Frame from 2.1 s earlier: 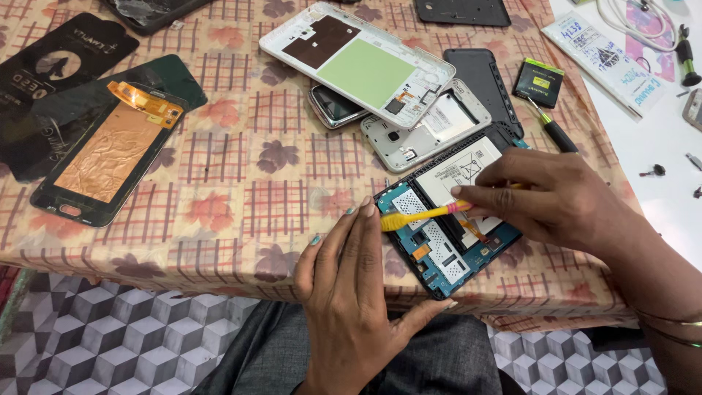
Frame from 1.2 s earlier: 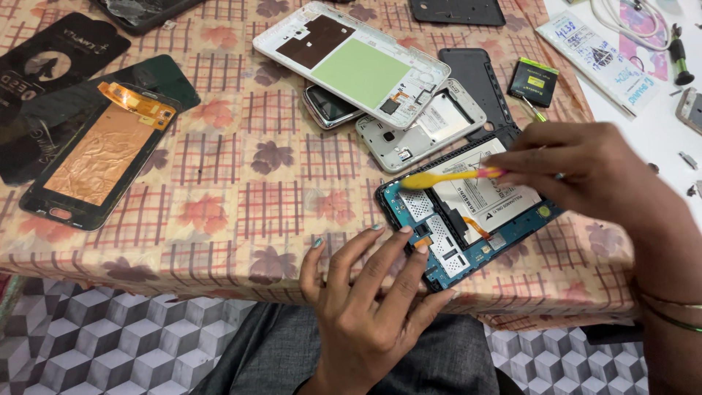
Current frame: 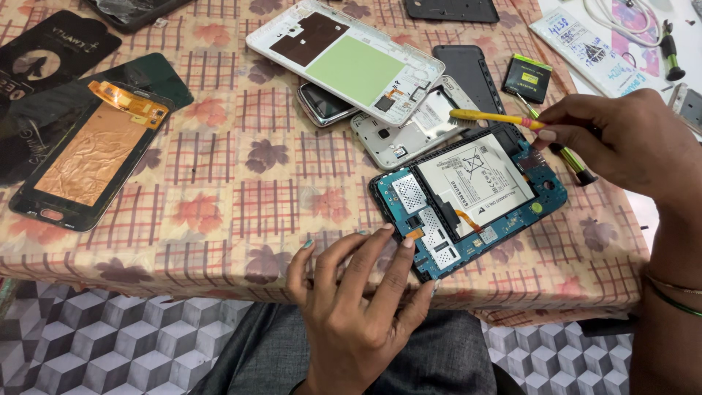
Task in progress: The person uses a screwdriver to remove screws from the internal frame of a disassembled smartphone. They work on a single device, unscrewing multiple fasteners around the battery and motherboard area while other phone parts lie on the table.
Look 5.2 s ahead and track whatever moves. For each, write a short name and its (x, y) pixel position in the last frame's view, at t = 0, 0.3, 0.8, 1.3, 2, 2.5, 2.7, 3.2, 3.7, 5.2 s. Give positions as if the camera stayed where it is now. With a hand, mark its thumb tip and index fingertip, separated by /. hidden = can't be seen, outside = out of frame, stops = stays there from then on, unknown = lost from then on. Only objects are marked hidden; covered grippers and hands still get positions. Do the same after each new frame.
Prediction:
yellow and pink toothbrush: (531, 124) (527, 131) (523, 140) (480, 148) (489, 141) stops
opened Samsung device with blue circuit board and white battery: (467, 200) (452, 211) (419, 215) stops
black and green precision screwdriver: (560, 149) (560, 149) (560, 149) hidden hidden (648, 93) (641, 89) (608, 102) (563, 123) (559, 134)
left hand: (431, 284)/(405, 251) (421, 292)/(387, 255) (356, 278)/(334, 254) (446, 296)/(429, 267) (456, 293)/(434, 269) (487, 304)/(468, 259) (518, 315)/(489, 252) (531, 312)/(506, 245) (529, 315)/(507, 245) (528, 321)/(509, 244)
right hand: (544, 131)/(548, 120) (543, 139)/(534, 133) (541, 146)/(523, 141) (485, 158)/(490, 139) (544, 119)/(555, 120) (584, 116)/(598, 68) (587, 97)/(582, 92) (579, 121)/(567, 120) (533, 148)/(536, 140) (572, 133)/(528, 151)

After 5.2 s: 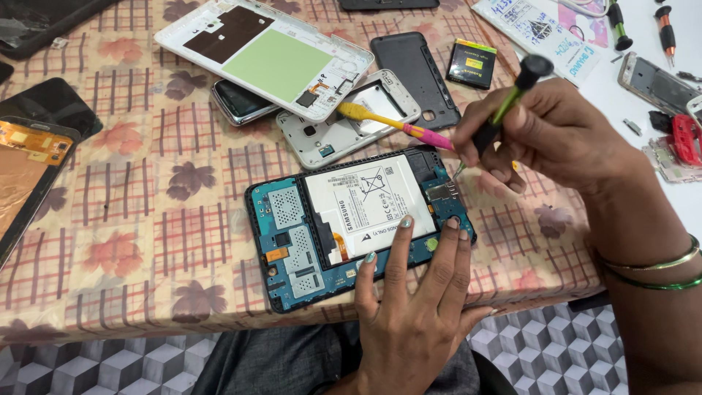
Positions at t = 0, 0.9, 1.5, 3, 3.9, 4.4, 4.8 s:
black and green precision screwdriver: (496, 122) (495, 116) (508, 150) (517, 124) (534, 93) (517, 98) (508, 114)
left hand: (491, 314)/(463, 239) (493, 313)/(463, 239) (491, 312)/(466, 235) (494, 314)/(467, 240) (495, 313)/(468, 242) (496, 300)/(475, 237) (497, 300)/(469, 238)
right hand: (508, 120)/(469, 141) (511, 117)/(477, 135) (514, 164)/(504, 148) (519, 136)/(513, 128) (543, 92)/(522, 92) (528, 90)/(510, 84) (518, 106)/(500, 106)

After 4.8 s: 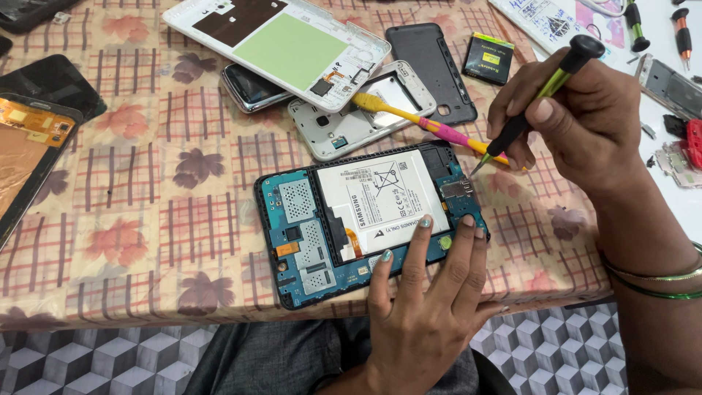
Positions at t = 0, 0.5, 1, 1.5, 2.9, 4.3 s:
black and green precision screwdriver: (529, 113) (519, 121) (514, 116) (520, 121) (517, 118) (526, 129)
left hand: (504, 301)/(478, 238) (506, 301)/(480, 236) (520, 308)/(470, 228) (514, 304)/(471, 225) stops
right hand: (541, 105)/(520, 105) (526, 114)/(512, 113) (528, 112)/(510, 115) (528, 113)/(518, 99) (529, 110)/(506, 95) (521, 147)/(513, 118)

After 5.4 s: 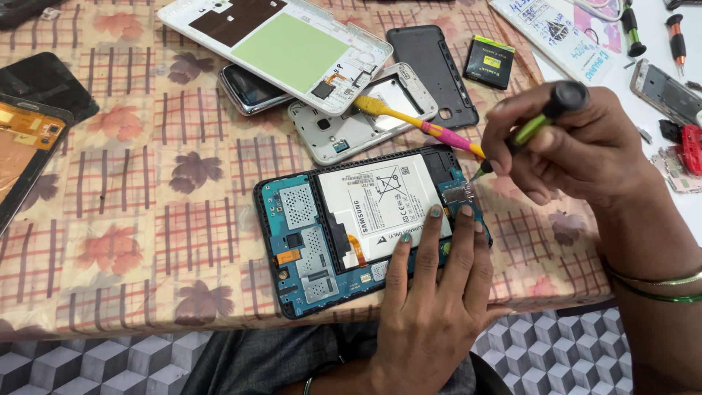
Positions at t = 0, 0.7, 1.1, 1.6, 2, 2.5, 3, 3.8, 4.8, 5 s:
black and green precision screwdriver: (517, 142) (530, 149) (520, 136) (526, 142) (533, 157) (549, 112) (552, 110) (552, 116) (502, 194) (510, 174)
left hand: (509, 314)/(477, 233) (513, 316)/(480, 235) (510, 315)/(478, 235) (512, 316)/(479, 238) (510, 312)/(478, 236) (512, 313)/(478, 237) (510, 311)/(477, 235) (317, 291)/(301, 266) (355, 322)/(341, 287) (411, 338)/(391, 297)
right hand: (540, 138)/(499, 126) (546, 151)/(518, 155) (540, 133)/(501, 129) (563, 153)/(515, 144) (536, 179)/(528, 149) (577, 92)/(552, 95) (573, 92)/(544, 101) (585, 88)/(545, 111) (537, 183)/(508, 193) (544, 157)/(510, 172)

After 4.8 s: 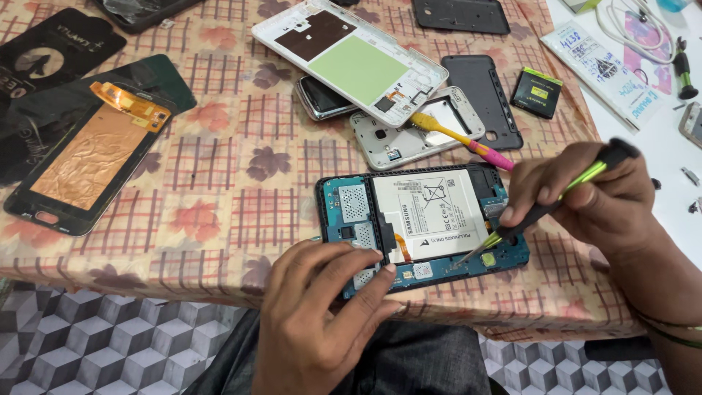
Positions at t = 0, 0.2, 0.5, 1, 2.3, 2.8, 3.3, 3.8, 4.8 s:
black and green precision screwdriver: (543, 205) (552, 187) (550, 188) (567, 154) (554, 148) (554, 150) (551, 153) (558, 135) (607, 144)
left hand: (396, 308)/(387, 273) (446, 329)/(431, 288) (473, 336)/(459, 286) (487, 339)/(467, 281) (494, 331)/(457, 288) (386, 292)/(314, 233) (385, 299)/(313, 226) (445, 334)/(379, 255) (540, 336)/(517, 272)
right hand: (579, 196)/(549, 204) (586, 172)/(552, 185) (583, 171)/(547, 186) (607, 135)/(564, 148) (582, 143)/(573, 144) (576, 143)/(562, 147) (578, 148)/(560, 148) (595, 125)/(565, 125) (628, 107)/(619, 126)

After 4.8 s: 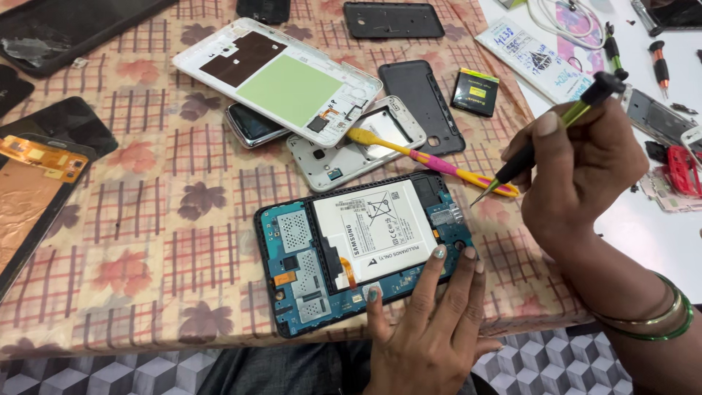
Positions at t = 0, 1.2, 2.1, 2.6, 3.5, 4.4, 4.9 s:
black and green precision screwdriver: (539, 146) (522, 152) (570, 168) (588, 224) (562, 246) (574, 237) (557, 219)
left hand: (502, 338)/(475, 276) (497, 327)/(477, 271) (478, 311)/(479, 270) (476, 303)/(477, 267) (487, 312)/(474, 274) (496, 333)/(481, 280) (497, 330)/(480, 279)
right hand: (552, 110)/(548, 127) (529, 120)/(520, 144) (592, 142)/(575, 150) (611, 223)/(596, 220) (578, 237)/(582, 223) (602, 235)/(580, 232) (593, 211)/(573, 213)

